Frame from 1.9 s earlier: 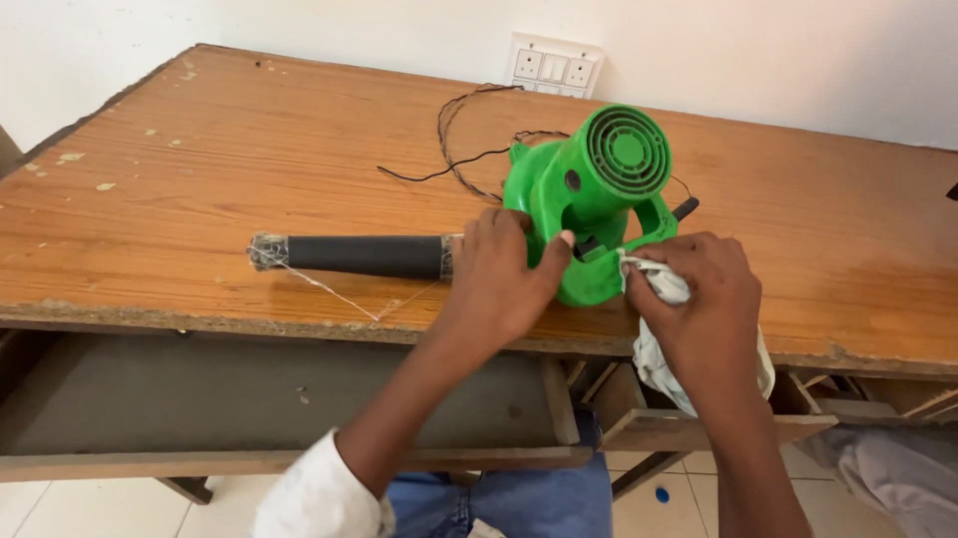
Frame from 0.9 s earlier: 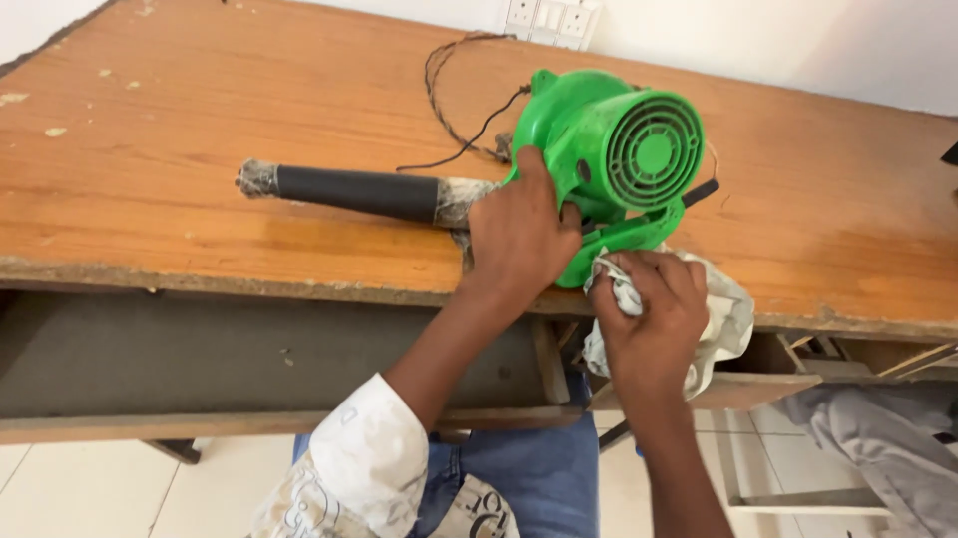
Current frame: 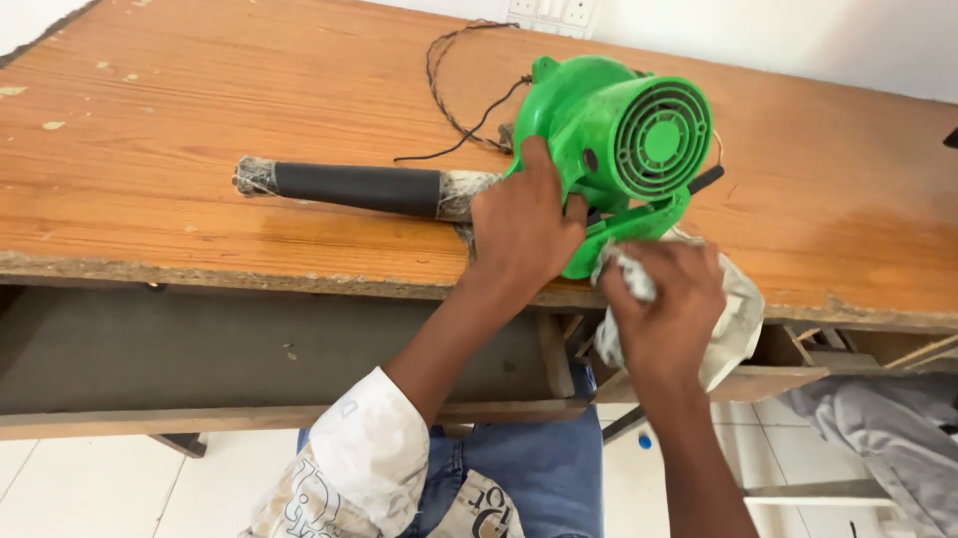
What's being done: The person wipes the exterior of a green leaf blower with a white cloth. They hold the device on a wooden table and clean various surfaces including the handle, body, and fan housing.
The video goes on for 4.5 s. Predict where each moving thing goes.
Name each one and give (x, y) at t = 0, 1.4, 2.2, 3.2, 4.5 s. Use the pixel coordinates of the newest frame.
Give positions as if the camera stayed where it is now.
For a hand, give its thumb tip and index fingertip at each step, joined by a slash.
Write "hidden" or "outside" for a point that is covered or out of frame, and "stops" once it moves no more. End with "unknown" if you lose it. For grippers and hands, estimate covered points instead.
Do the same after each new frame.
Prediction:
white cloth: (674, 302) (675, 296) (667, 308) (683, 297) (694, 287)
right hand: (609, 271)/(620, 250) (618, 261)/(632, 241) (603, 287)/(612, 261) (615, 271)/(624, 242) (628, 254)/(637, 230)

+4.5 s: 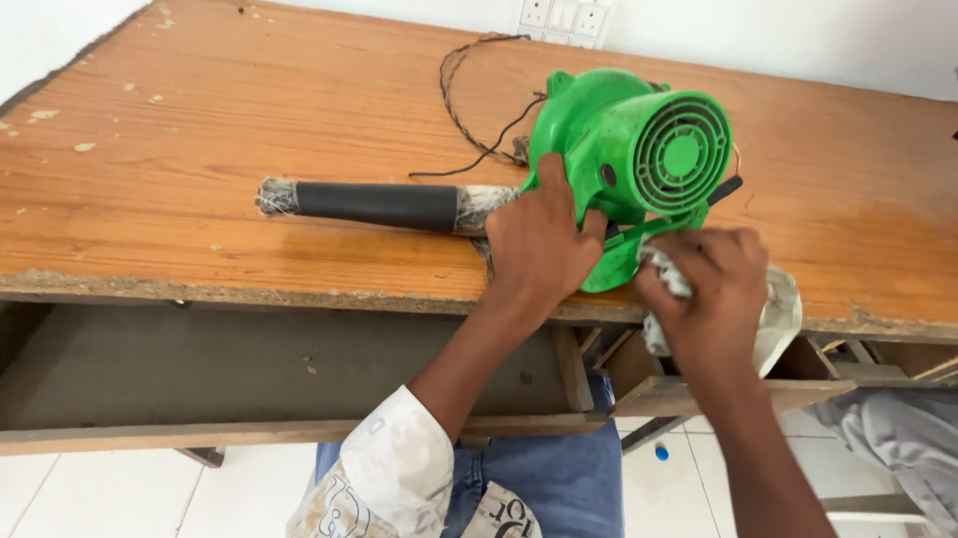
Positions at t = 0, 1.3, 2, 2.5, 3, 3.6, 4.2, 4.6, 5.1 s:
white cloth: (709, 302) (685, 313) (685, 306) (667, 313) (664, 313) (677, 308) (671, 314) (667, 315) (669, 306)
right hand: (642, 269)/(651, 245) (614, 294)/(620, 268) (616, 280)/(629, 262) (602, 295)/(612, 276) (599, 293)/(609, 274) (630, 275)/(643, 258) (604, 300)/(619, 283) (612, 287)/(627, 267) (618, 273)/(631, 257)

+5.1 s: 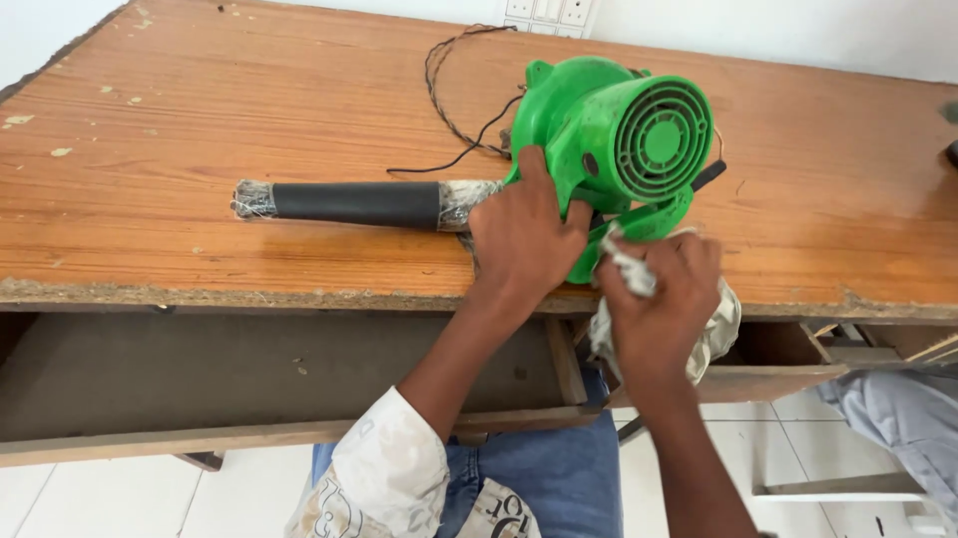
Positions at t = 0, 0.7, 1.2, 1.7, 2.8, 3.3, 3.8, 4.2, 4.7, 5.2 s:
white cloth: (659, 296) (659, 293) (661, 297) (649, 309) (694, 271) (676, 287) (675, 282) (674, 293) (688, 276) (694, 264)
right hand: (607, 264)/(619, 247) (607, 273)/(619, 257) (601, 282)/(614, 265) (586, 288)/(602, 267) (674, 230)/(694, 229) (639, 255)/(654, 243) (638, 251)/(655, 241) (635, 267)/(653, 252) (663, 238)/(685, 230) (664, 219)/(683, 218)

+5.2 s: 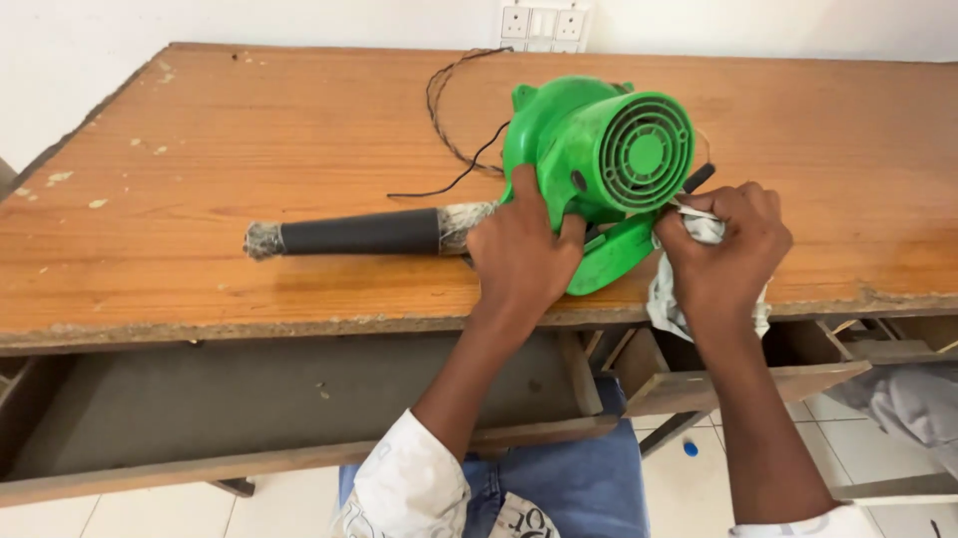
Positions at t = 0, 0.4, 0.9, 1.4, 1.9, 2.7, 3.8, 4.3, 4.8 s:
white cloth: (695, 266) (643, 293) (631, 286) (623, 288) (614, 289) (610, 291) (625, 321) (623, 310) (632, 305)
left hand: (570, 216)/(525, 182) (546, 188)/(539, 170) (533, 187)/(544, 181) (519, 188)/(535, 179) (518, 190)/(536, 179) (516, 192)/(535, 177) (535, 193)/(535, 184) (559, 222)/(535, 187) (556, 226)/(532, 188)
right hand: (661, 223)/(679, 221) (574, 251)/(578, 227) (571, 246)/(571, 218) (557, 244)/(559, 215) (557, 250)/(555, 211) (552, 259)/(546, 222) (582, 309)/(580, 277) (596, 283)/(600, 251) (598, 267)/(599, 240)

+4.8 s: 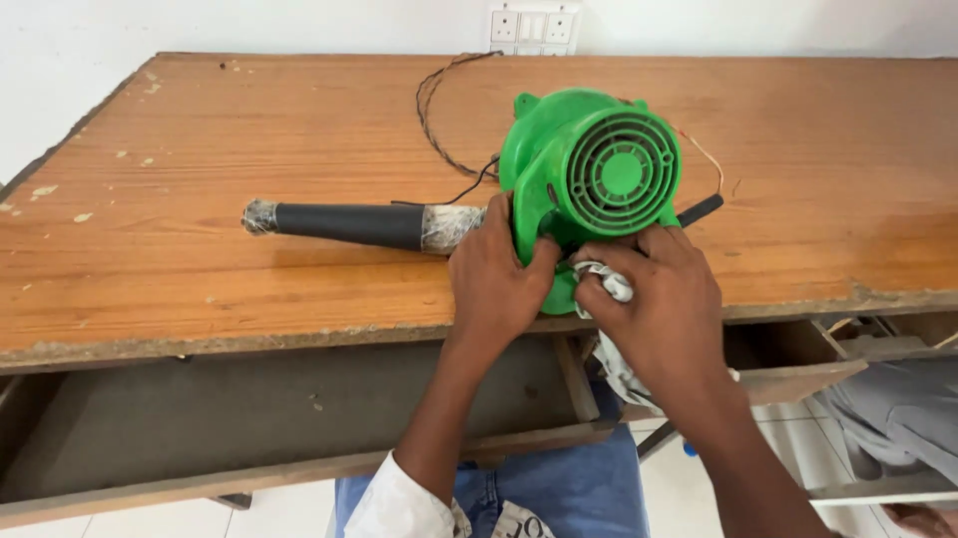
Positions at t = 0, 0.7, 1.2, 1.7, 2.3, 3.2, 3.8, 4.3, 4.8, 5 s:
white cloth: (623, 317) (605, 313) (583, 317) (585, 321) (609, 319) (602, 343) (634, 310) (610, 316) (602, 338) (603, 319)
right hand: (588, 278)/(589, 250) (584, 283)/(596, 266) (568, 278)/(579, 270) (567, 281)/(583, 277) (583, 286)/(607, 282) (579, 306)/(603, 308) (604, 270)/(633, 276) (582, 283)/(606, 286) (575, 309)/(600, 315) (579, 285)/(601, 290)

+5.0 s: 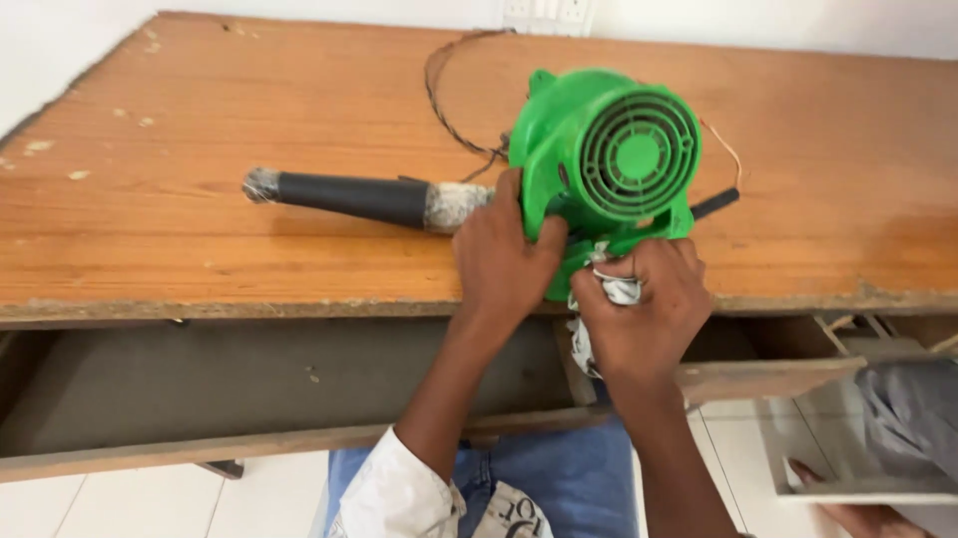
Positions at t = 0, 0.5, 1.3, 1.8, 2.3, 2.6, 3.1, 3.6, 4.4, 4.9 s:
white cloth: (611, 305) (610, 296) (611, 307) (605, 297) (618, 296) (612, 318) (609, 318) (606, 305) (639, 311) (642, 308)
right hand: (587, 271)/(610, 276) (585, 259)/(611, 266) (583, 271)/(610, 278) (578, 262)/(604, 267) (598, 254)/(624, 257) (599, 284)/(624, 289) (573, 288)/(598, 290) (573, 275)/(595, 278) (621, 278)/(647, 280) (631, 269)/(655, 272)

